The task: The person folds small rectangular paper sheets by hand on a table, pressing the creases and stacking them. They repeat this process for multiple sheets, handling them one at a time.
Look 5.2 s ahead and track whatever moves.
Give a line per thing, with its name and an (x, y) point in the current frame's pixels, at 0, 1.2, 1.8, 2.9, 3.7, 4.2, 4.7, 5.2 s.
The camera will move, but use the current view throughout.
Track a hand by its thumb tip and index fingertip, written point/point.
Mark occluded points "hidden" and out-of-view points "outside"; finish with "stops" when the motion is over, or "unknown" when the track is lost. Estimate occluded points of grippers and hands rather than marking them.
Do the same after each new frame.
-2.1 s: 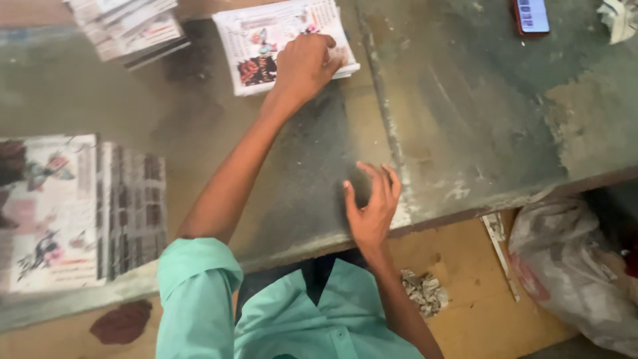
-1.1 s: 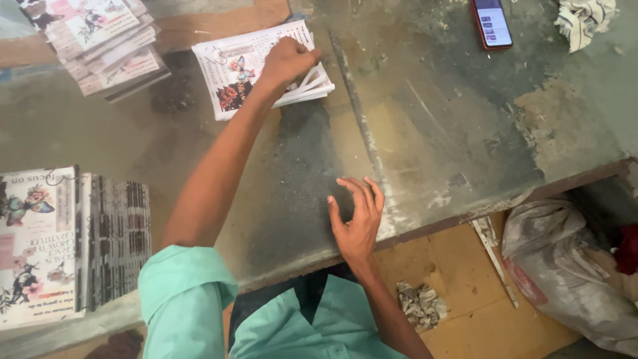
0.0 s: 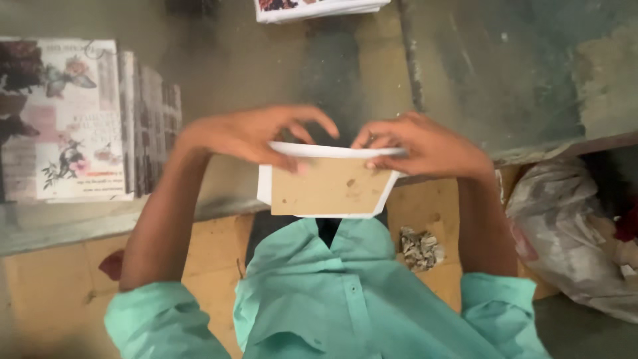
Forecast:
cardboard cover with floral printed paper: (327, 182) (318, 142) (322, 144) (313, 150) (320, 159) (314, 157) (318, 152) (318, 152)
left hand: (299, 161)/(318, 135) (290, 144)/(302, 121) (318, 152)/(310, 121) (285, 160)/(287, 120) (290, 160)/(303, 127) (290, 162)/(302, 140) (319, 162)/(310, 133) (287, 167)/(252, 130)
right hand: (373, 168)/(361, 152) (313, 147)/(308, 113) (333, 148)/(352, 97) (348, 172)/(346, 165) (344, 140)/(336, 125) (307, 169)/(307, 131) (320, 169)/(345, 116) (319, 175)/(364, 118)

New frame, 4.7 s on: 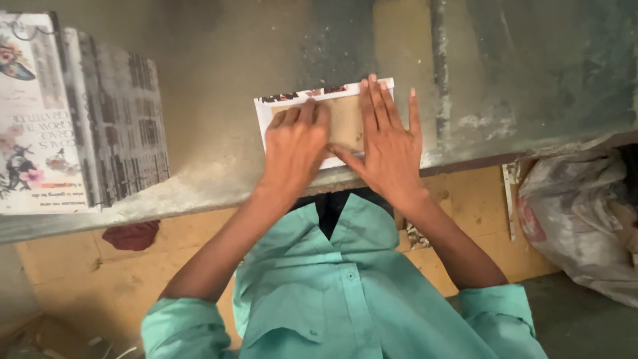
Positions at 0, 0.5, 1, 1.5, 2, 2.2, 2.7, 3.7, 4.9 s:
cardboard cover with floral printed paper: (331, 126) (332, 127) (345, 139) (337, 153) (337, 148) (321, 150) (317, 151) (317, 146) (334, 128)
left hand: (331, 136)/(323, 101) (296, 144)/(255, 98) (308, 146)/(309, 141) (302, 95)/(323, 109) (312, 96)/(319, 97) (294, 96)/(302, 85) (308, 129)/(314, 100) (385, 25)/(407, 1) (307, 94)/(317, 96)
right hand: (333, 145)/(367, 83) (331, 153)/(390, 86) (357, 148)/(412, 96) (385, 91)/(358, 96) (367, 95)/(355, 84) (351, 105)/(349, 81) (332, 134)/(335, 78) (324, 138)/(405, 66) (363, 111)/(361, 91)

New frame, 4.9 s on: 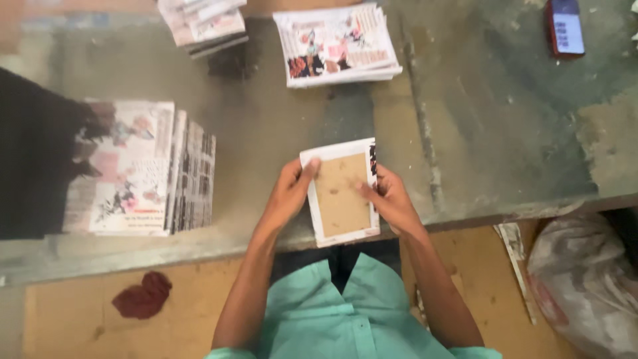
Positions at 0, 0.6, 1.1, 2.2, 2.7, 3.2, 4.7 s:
cardboard cover with floral printed paper: (342, 192) (338, 206) (338, 201) (330, 203) (327, 196) (328, 205) (128, 177)
left hand: (322, 166)/(328, 168) (312, 161)/(322, 182) (316, 173)/(325, 169) (320, 191)/(322, 177) (333, 118)/(337, 103) (384, 128)/(392, 108) (189, 213)/(141, 189)
right hand: (365, 180)/(362, 166) (367, 165)/(359, 168) (363, 168)/(358, 158) (333, 205)/(327, 165) (331, 197)/(334, 169) (334, 205)/(379, 153) (367, 195)/(387, 170)

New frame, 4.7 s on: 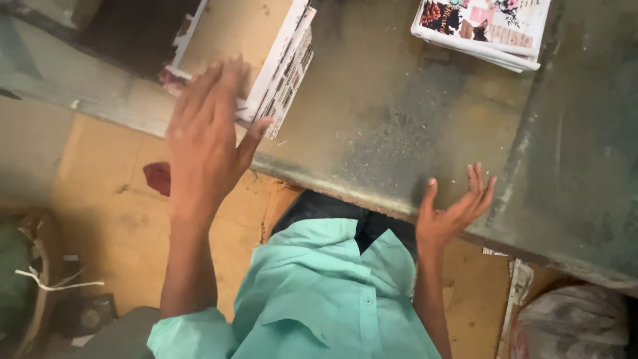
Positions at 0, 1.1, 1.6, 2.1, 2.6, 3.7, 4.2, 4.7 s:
cardboard cover with floral printed paper: (237, 42) (272, 45) stops
cardboard cover with floral printed paper: (482, 20) (482, 20) (502, 2) outside outside outside outside (569, 21)
left hand: (268, 115)/(236, 63) (533, 55)/(527, 47) (542, 43)/(537, 37) (549, 42)/(537, 37) (546, 56)/(550, 39) (566, 48)/(564, 50) (561, 45)/(563, 36) outside
right hand: (432, 184)/(469, 171) (429, 201)/(453, 193) (439, 193)/(462, 184) (447, 185)/(473, 175) (447, 189)/(470, 179) (457, 181)/(475, 172) (464, 179)/(484, 168) (503, 163)/(554, 148)

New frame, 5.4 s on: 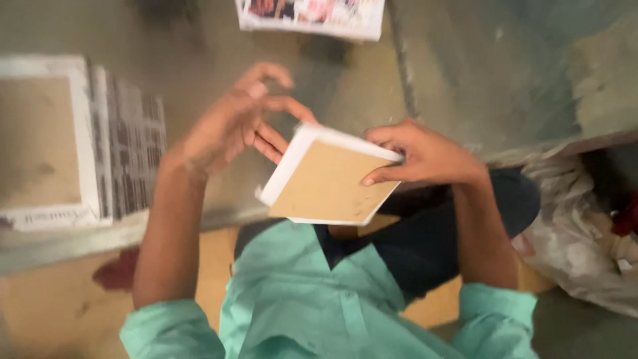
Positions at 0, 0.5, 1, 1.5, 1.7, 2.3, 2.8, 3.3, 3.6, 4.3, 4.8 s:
cardboard cover with floral printed paper: (331, 177) (309, 144) (308, 133) (305, 128) (307, 131) (301, 126) (327, 118) (315, 127) (304, 154) (315, 138) (309, 139)
left hand: (272, 100)/(292, 86) (269, 127)/(287, 103) (278, 133)/(289, 106) (273, 132)/(288, 109) (324, 137)/(308, 97) (280, 103)/(262, 85) (281, 109)/(293, 107) (283, 104)/(289, 104) (283, 118)/(291, 80) (279, 137)/(295, 101) (278, 151)/(296, 126)
right hand: (366, 183)/(360, 156) (325, 120)/(323, 93) (332, 114)/(325, 97) (316, 136)/(337, 76) (322, 138)/(344, 80) (300, 158)/(326, 87) (331, 145)/(334, 119) (330, 153)/(326, 144) (335, 164)/(340, 154) (339, 117)/(334, 98) (322, 143)/(316, 112)

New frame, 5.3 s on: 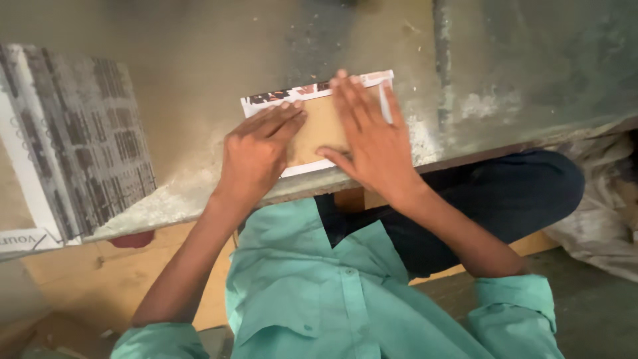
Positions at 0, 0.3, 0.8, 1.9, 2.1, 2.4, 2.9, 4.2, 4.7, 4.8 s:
cardboard cover with floral printed paper: (321, 124) (329, 125) (318, 125) (339, 138) (349, 144) (347, 142) (317, 147) (319, 156) (296, 148) (295, 149)
left hand: (279, 141)/(298, 115) (336, 136)/(323, 89) (310, 154)/(277, 93) (312, 94)/(325, 98) (308, 86)/(326, 98) (306, 77)/(322, 99) (284, 92)/(296, 67) (335, 52)/(358, 17) (325, 41)/(314, 13) (314, 54)/(291, 35)
right hand: (316, 150)/(338, 84) (328, 147)/(376, 70) (312, 168)/(346, 93) (383, 107)/(371, 95) (399, 89)/(381, 95) (393, 84)/(384, 90) (354, 100)/(348, 82) (321, 143)/(376, 72) (300, 174)/(326, 78) (303, 179)/(312, 84)

